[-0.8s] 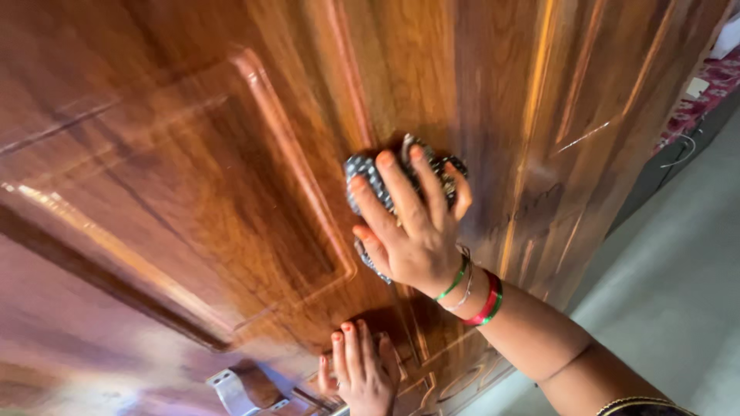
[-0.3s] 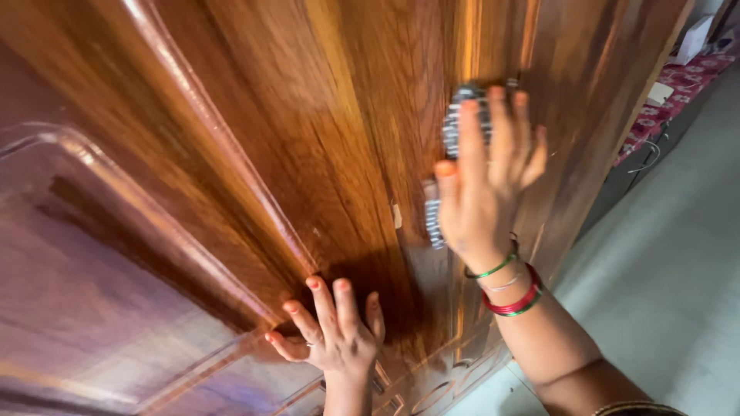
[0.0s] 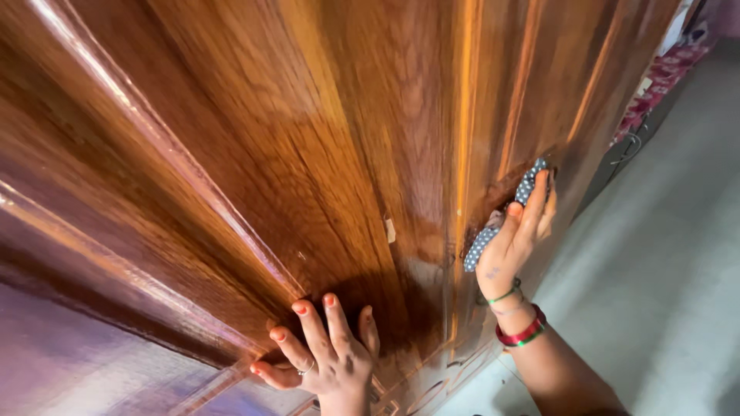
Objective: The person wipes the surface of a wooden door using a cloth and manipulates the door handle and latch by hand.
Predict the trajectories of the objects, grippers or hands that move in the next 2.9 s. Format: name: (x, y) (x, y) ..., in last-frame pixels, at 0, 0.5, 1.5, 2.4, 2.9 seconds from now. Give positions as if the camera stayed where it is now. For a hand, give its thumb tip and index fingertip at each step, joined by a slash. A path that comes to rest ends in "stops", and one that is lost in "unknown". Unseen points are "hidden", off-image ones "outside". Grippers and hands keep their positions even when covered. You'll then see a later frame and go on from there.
dark polka-dot cloth: (509, 215) (425, 269) (469, 254) (449, 261) (420, 299)
left hand: (366, 309)/(325, 297) (375, 330)/(325, 300) (365, 316)/(327, 301) (359, 307)/(326, 297) (364, 304)/(332, 295)
right hand: (516, 207)/(543, 172) (408, 295)/(396, 277) (465, 255)/(473, 224) (430, 262)/(434, 248) (391, 313)/(387, 313)

